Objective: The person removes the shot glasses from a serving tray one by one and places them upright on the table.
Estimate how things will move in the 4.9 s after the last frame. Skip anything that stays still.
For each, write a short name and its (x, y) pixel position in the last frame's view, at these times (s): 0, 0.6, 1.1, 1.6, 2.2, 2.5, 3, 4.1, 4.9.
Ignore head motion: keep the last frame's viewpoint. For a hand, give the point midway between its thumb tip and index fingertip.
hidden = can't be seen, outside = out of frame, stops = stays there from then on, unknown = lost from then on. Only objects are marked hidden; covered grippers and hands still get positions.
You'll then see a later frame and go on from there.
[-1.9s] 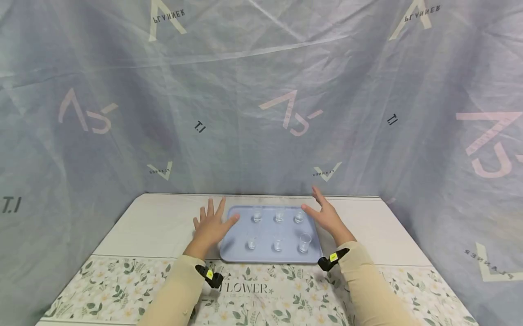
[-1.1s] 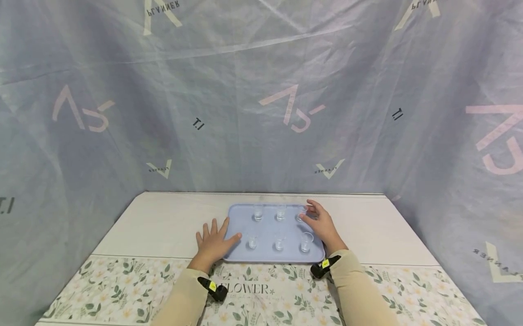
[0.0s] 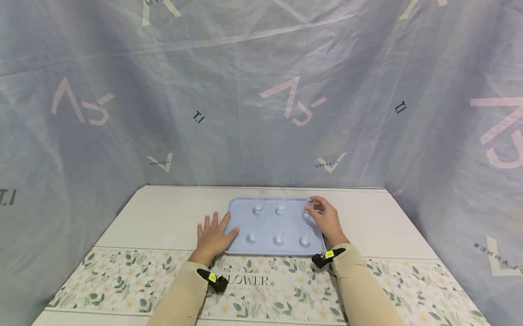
clear shot glass: (309, 209) (329, 206) (355, 207) (366, 210) stops
right hand: (308, 203) (329, 202) (357, 203) (370, 206) (369, 205) (370, 199) (358, 196) (314, 219) (304, 236)

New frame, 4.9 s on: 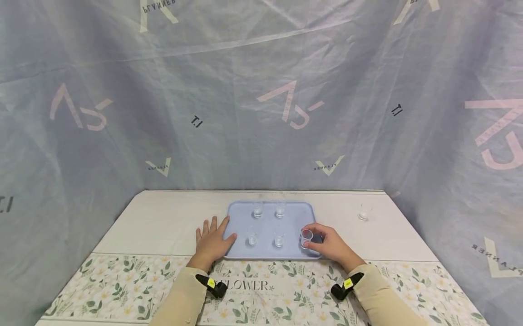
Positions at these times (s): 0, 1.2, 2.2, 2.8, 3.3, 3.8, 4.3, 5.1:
clear shot glass: (306, 239) (328, 210) stops
clear shot glass: (279, 210) (279, 210) (279, 210) (279, 210) (279, 210) (279, 210) (282, 210) (302, 211)
right hand: (303, 239) (327, 206) (334, 201) (313, 194) (286, 200) (282, 203) (281, 207) (300, 207)

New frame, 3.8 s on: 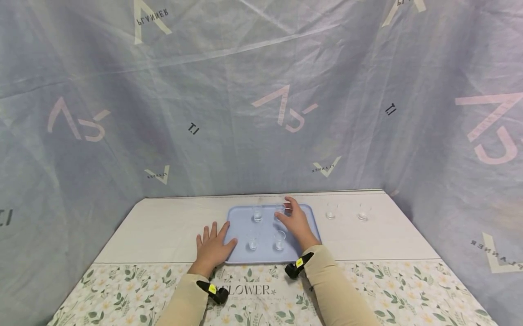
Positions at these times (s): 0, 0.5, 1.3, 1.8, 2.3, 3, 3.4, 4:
clear shot glass: (279, 213) (281, 213) (301, 213) (328, 215) (361, 221) (371, 226) (371, 225) hidden
right hand: (281, 205) (280, 209) (299, 209) (326, 212) (361, 218) (374, 223) (372, 223) (364, 203)

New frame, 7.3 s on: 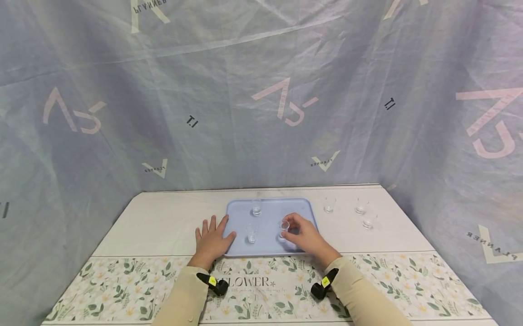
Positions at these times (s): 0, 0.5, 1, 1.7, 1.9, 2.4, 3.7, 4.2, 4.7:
clear shot glass: (283, 230) (293, 226) (305, 220) (317, 216) (318, 216) (324, 214) (335, 219) (335, 219) hidden
right hand: (283, 229) (292, 222) (304, 216) (317, 213) (318, 213) (323, 212) (337, 216) (335, 212) (323, 197)

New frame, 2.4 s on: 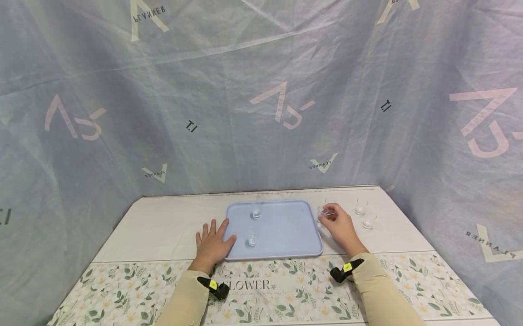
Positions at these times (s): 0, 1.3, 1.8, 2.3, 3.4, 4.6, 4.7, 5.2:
clear shot glass: (324, 216) (334, 221) (334, 221) hidden (333, 220) stops
clear shot glass: (256, 211) (256, 211) (256, 211) (256, 211) (256, 211) (258, 210) (261, 211) (279, 211)
right hand: (322, 213) (336, 218) (335, 213) (322, 198) (262, 204) (259, 209) (262, 210) (279, 211)

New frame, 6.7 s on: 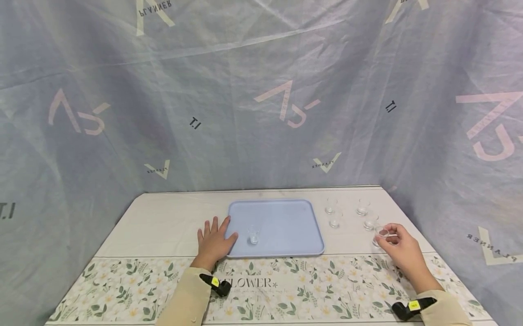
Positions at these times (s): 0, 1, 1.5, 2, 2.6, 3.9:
clear shot glass: (253, 236) (253, 236) (253, 236) (253, 236) (253, 236) (263, 232)
right hand: (381, 235) (384, 219) (342, 204) (294, 209) (262, 223) (262, 230)

